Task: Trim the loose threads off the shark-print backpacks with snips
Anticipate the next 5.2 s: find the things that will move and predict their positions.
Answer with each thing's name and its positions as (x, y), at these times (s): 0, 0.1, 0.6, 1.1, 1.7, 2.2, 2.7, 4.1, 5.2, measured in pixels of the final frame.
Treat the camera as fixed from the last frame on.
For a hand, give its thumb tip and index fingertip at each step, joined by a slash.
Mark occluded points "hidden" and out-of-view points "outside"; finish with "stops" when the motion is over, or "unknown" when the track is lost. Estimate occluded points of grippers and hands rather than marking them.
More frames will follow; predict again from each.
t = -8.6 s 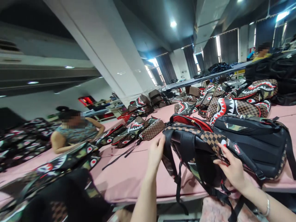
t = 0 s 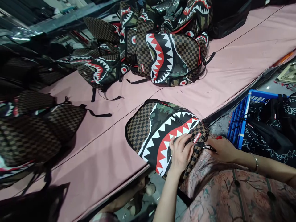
red thread snips: (212, 144) (209, 144) (210, 125) (206, 119) (203, 122) (199, 128) (202, 120) (197, 129) (180, 105)
checkered shark-print backpack: (166, 137) (165, 137) (164, 137) (167, 135) (165, 137) (163, 138) (165, 138) (163, 140) (173, 148)
left hand: (192, 147)/(194, 145) (192, 147)/(194, 145) (193, 155)/(195, 149) (182, 158)/(184, 161) (173, 163)/(175, 166) (174, 163)/(176, 164) (196, 153)/(195, 148) (195, 153)/(194, 149) (174, 140)/(176, 139)
right hand: (208, 150)/(206, 145) (205, 151)/(204, 146) (207, 134)/(205, 131) (206, 126)/(204, 128) (202, 129)/(200, 131) (199, 136)/(197, 138) (205, 125)/(204, 125) (198, 134)/(197, 134) (175, 110)/(173, 109)

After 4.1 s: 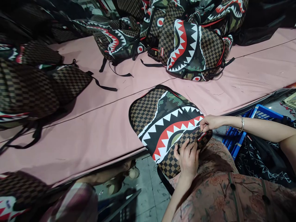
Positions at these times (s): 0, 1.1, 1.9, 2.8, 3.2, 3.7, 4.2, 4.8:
red thread snips: (203, 127) (191, 100) (190, 99) (222, 112) (169, 144) (193, 139) (179, 140) (173, 139)
checkered shark-print backpack: (169, 128) (175, 140) (174, 134) (177, 126) (186, 112) (179, 117) stops
left hand: (197, 149)/(198, 145) (178, 131)/(180, 132) (173, 101)/(174, 102) unknown
right hand: (204, 132)/(203, 133) (185, 103)/(184, 102) (183, 101)/(181, 101) (217, 110)/(210, 112) (176, 151)/(166, 156) (191, 144)/(190, 139) (174, 143)/(175, 146) (172, 142)/(171, 139)

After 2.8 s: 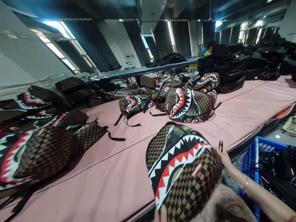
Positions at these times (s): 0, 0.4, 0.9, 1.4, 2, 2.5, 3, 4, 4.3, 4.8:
red thread snips: (221, 148) (176, 189) (199, 183) (186, 186) (180, 186) (190, 183) (189, 184) (169, 181) (173, 176) (178, 184)
checkered shark-print backpack: (183, 170) (188, 153) (184, 160) (184, 160) (185, 160) (185, 159) (184, 159) (186, 162) stops
right hand: (216, 147)/(211, 149) (183, 197)/(174, 205) (198, 190)/(197, 184) (181, 191)/(182, 195) (179, 189)/(177, 187) (185, 198)/(184, 200) (183, 201)/(182, 198) (163, 188)/(163, 185) (169, 184)/(168, 182) (173, 197)/(173, 197)

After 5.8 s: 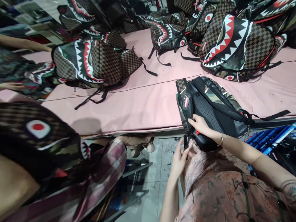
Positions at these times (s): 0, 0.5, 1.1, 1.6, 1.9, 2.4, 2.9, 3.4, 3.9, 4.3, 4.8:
red thread snips: (197, 131) (203, 125) (215, 134) (220, 137) (221, 142) (223, 147) (232, 139) (232, 141) (233, 143) (230, 143) (229, 146)
checkered shark-print backpack: (211, 111) (211, 112) (214, 109) (216, 111) (217, 113) stops
right hand: (189, 120)/(192, 123) (199, 125)/(200, 123) (211, 142)/(207, 141) (216, 144)/(211, 143) (219, 145)/(214, 143) (215, 139)/(217, 142) (224, 148)/(220, 144) (226, 152)/(222, 149) (227, 152)/(223, 149) (225, 152)/(221, 150) (225, 142)/(222, 139)

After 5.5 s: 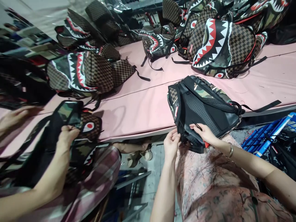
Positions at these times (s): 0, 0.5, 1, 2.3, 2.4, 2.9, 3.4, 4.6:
red thread snips: (203, 136) (190, 137) hidden (195, 136) (196, 138) (196, 136) (194, 135) (201, 134)
left hand: (181, 134)/(179, 130) (176, 130)/(170, 124) (174, 129)/(171, 124) (185, 135)/(183, 135) (185, 136)/(184, 135) (182, 132)/(178, 139) (183, 132)/(180, 139) (186, 139)/(186, 140)
right hand: (193, 128)/(190, 128) (182, 137)/(181, 131) unknown

